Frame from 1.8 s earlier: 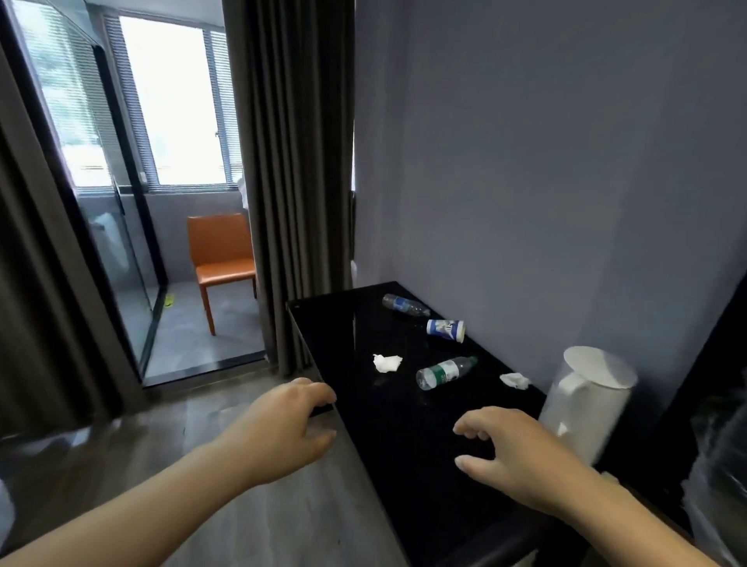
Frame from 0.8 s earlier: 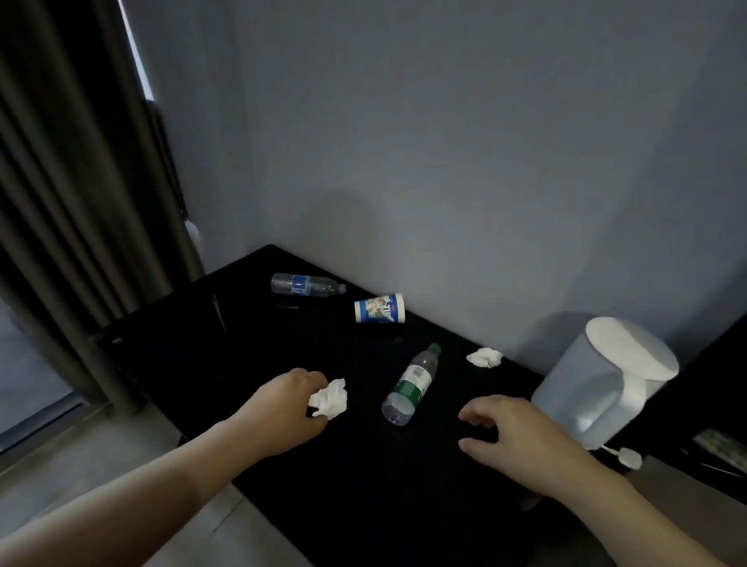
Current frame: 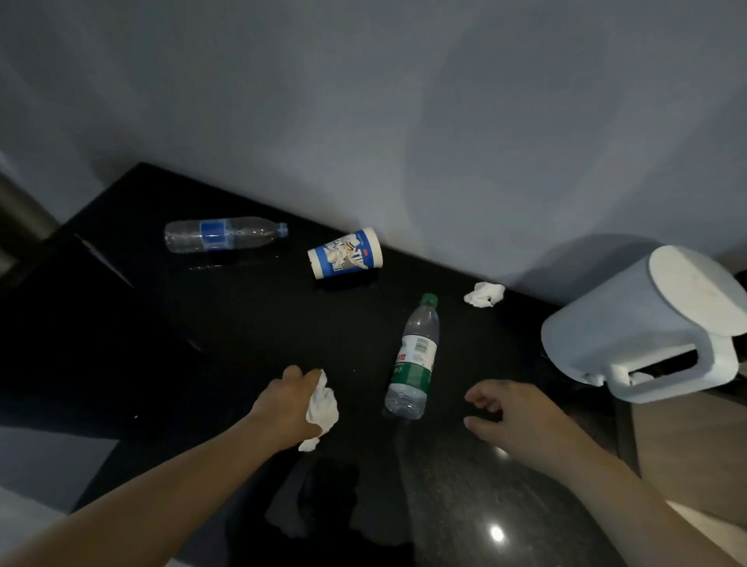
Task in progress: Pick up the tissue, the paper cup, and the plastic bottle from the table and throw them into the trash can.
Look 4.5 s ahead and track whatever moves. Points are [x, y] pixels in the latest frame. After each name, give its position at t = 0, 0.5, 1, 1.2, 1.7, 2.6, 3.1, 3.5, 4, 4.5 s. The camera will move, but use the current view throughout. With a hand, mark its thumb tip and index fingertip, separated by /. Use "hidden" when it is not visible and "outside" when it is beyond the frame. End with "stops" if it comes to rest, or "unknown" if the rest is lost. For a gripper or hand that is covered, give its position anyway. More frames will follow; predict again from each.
crumpled white tissue: [321, 410] [343, 371] [468, 288] hidden hidden hidden hidden hidden hidden hidden
blue and white paper cup: [345, 254] [345, 254] [345, 254] [345, 254] [345, 254] [345, 254] [350, 257] [380, 252] outside hidden
green-label plastic bottle: [414, 359] [414, 359] [414, 359] [414, 359] [414, 359] [414, 359] [420, 361] [471, 350] outside hidden
left hand: [323, 427]/[322, 375] [343, 350]/[345, 342] [484, 281]/[475, 270] [502, 302]/[493, 275] [476, 290]/[475, 281] [344, 265]/[331, 236] [357, 274]/[344, 245] [390, 262]/[376, 246] outside unknown
right hand: [461, 419]/[458, 393] [464, 398]/[465, 379] [548, 398]/[544, 377] [562, 402]/[557, 388] [541, 386]/[535, 375] [408, 346]/[422, 324] [400, 349]/[438, 319] [452, 334]/[493, 312] outside unknown

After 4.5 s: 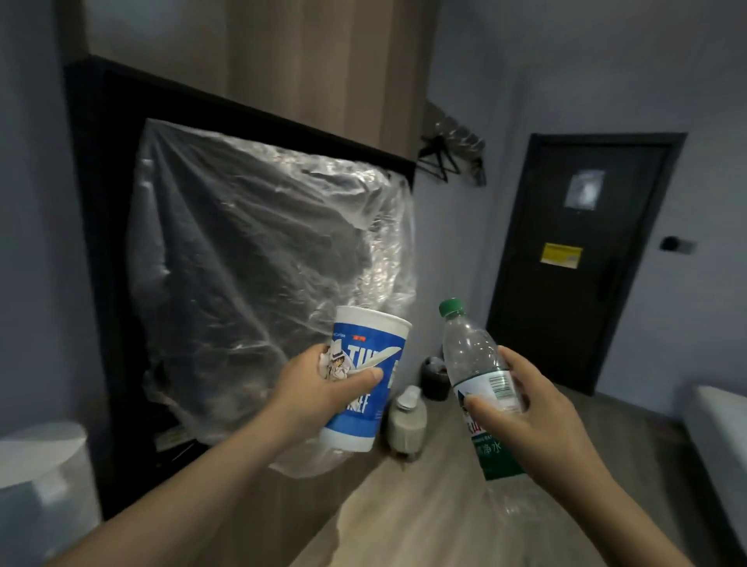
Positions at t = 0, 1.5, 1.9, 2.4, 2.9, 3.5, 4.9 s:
blue and white paper cup: [363, 378] [541, 281] [507, 267] [497, 268] [484, 271] [467, 281] [447, 357]
green-label plastic bottle: [490, 409] [589, 293] [546, 280] [529, 277] [512, 280] [495, 286] [473, 344]
left hand: [382, 377]/[357, 363] [543, 281]/[531, 285] [511, 268]/[502, 272] [499, 270]/[492, 272] [486, 273]/[480, 275] [469, 282]/[463, 285] [451, 355]/[441, 355]
right hand: [467, 400]/[478, 344] [582, 287]/[589, 278] [540, 276]/[546, 269] [525, 273]/[528, 268] [508, 276]/[511, 274] [491, 282]/[494, 281] [469, 340]/[470, 341]

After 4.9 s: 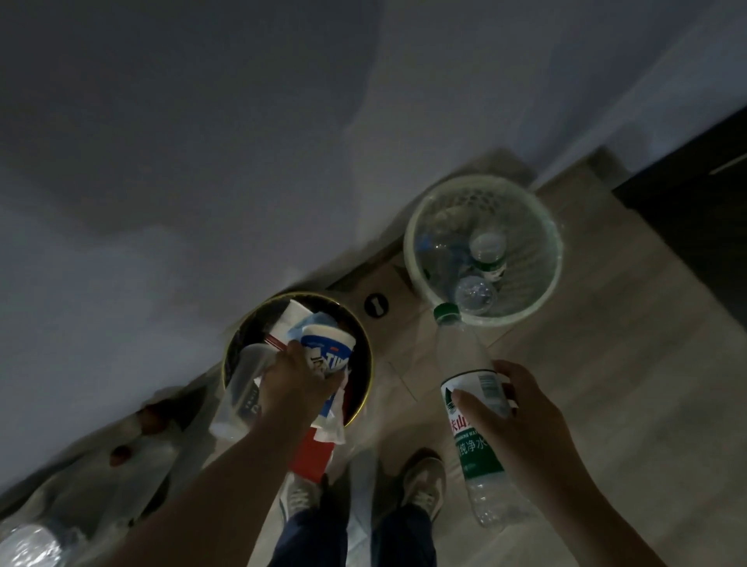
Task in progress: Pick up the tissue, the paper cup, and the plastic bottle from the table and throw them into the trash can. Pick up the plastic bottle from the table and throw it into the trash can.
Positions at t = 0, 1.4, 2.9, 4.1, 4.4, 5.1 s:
blue and white paper cup: [323, 362] [341, 367] [340, 362] hidden hidden hidden
green-label plastic bottle: [476, 416] [539, 309] [552, 259] hidden hidden hidden
left hand: [342, 369]/[302, 345] [370, 321]/[357, 307] [417, 242]/[401, 233] unknown
right hand: [457, 394]/[483, 365] [517, 281]/[549, 281] [600, 247]/[612, 226] unknown

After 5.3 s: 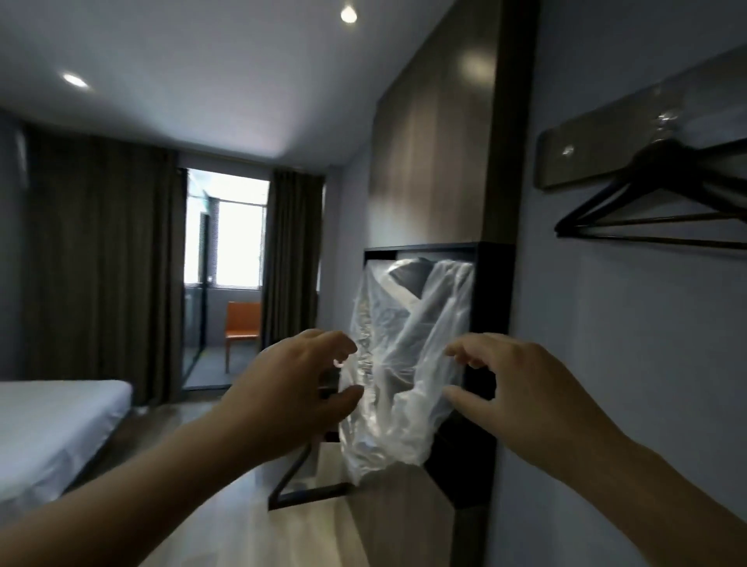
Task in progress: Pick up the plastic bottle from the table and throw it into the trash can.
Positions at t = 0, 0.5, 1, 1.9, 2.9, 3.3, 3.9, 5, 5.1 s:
left hand: [369, 395]/[368, 349] [178, 398]/[183, 366] [227, 347]/[225, 330] [213, 315]/[213, 308] [233, 296]/[235, 291] [250, 297]/[252, 294] [268, 301]/[270, 299] [298, 317]/[301, 317] [300, 320]/[303, 319]
right hand: [439, 387]/[436, 349] [267, 387]/[268, 362] [279, 349]/[278, 333] [242, 318]/[244, 311] [249, 300]/[252, 295] [263, 302]/[266, 298] [281, 307]/[285, 305] [313, 329]/[315, 328] [314, 332]/[318, 332]

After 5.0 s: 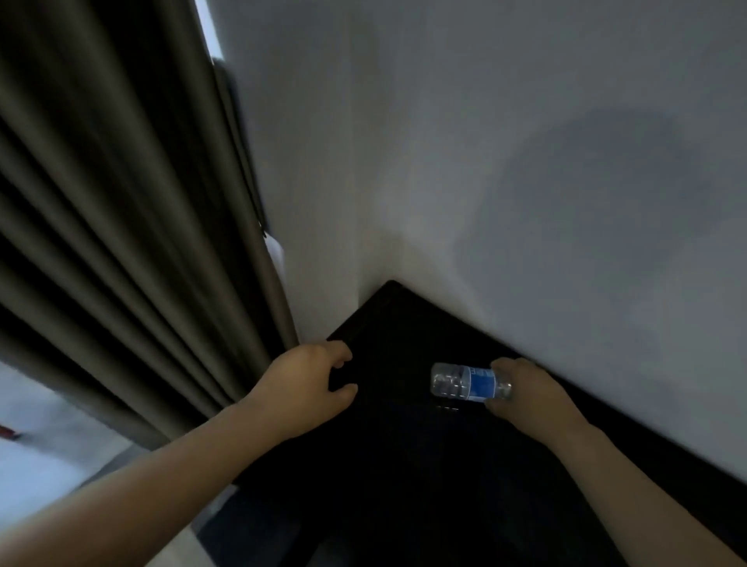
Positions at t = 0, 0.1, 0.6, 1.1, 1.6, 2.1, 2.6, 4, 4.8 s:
blue-label plastic bottle: [488, 385] [488, 385] [489, 387] [501, 382] outside hidden hidden hidden hidden
left hand: [360, 384]/[357, 351] [365, 372]/[363, 343] [370, 370]/[370, 352] [380, 343]/[387, 323] [645, 566]/[701, 521] unknown
right hand: [491, 403]/[498, 392] [484, 399]/[490, 380] [466, 396]/[475, 362] [472, 360]/[501, 351] outside unknown

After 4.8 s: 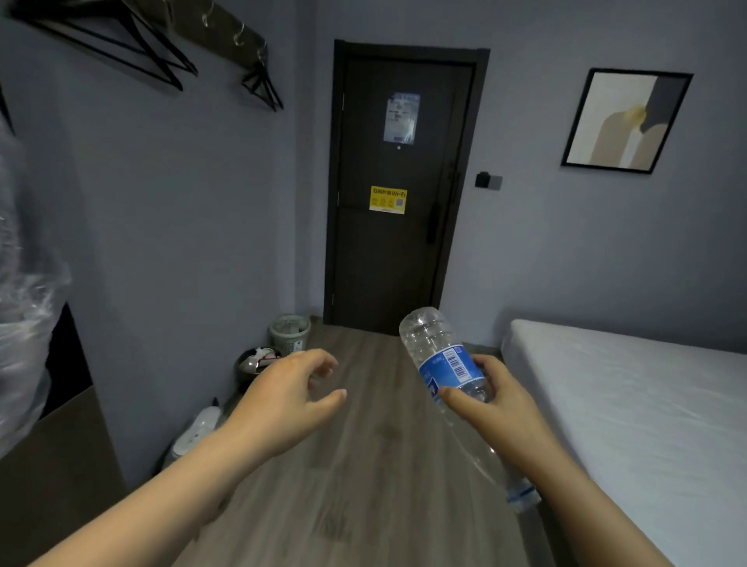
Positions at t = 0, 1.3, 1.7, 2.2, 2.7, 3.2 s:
blue-label plastic bottle: [465, 404] [365, 250] [349, 237] [325, 245] [309, 272] [300, 302]
left hand: [347, 392]/[341, 369] [325, 251]/[323, 245] [317, 241]/[314, 239] [295, 239]/[293, 237] [284, 261]/[279, 264] [280, 291]/[277, 293]
right hand: [439, 392]/[457, 358] [360, 250]/[368, 243] [346, 238]/[349, 234] [321, 244]/[328, 244] [307, 270]/[311, 273] [302, 302]/[304, 302]

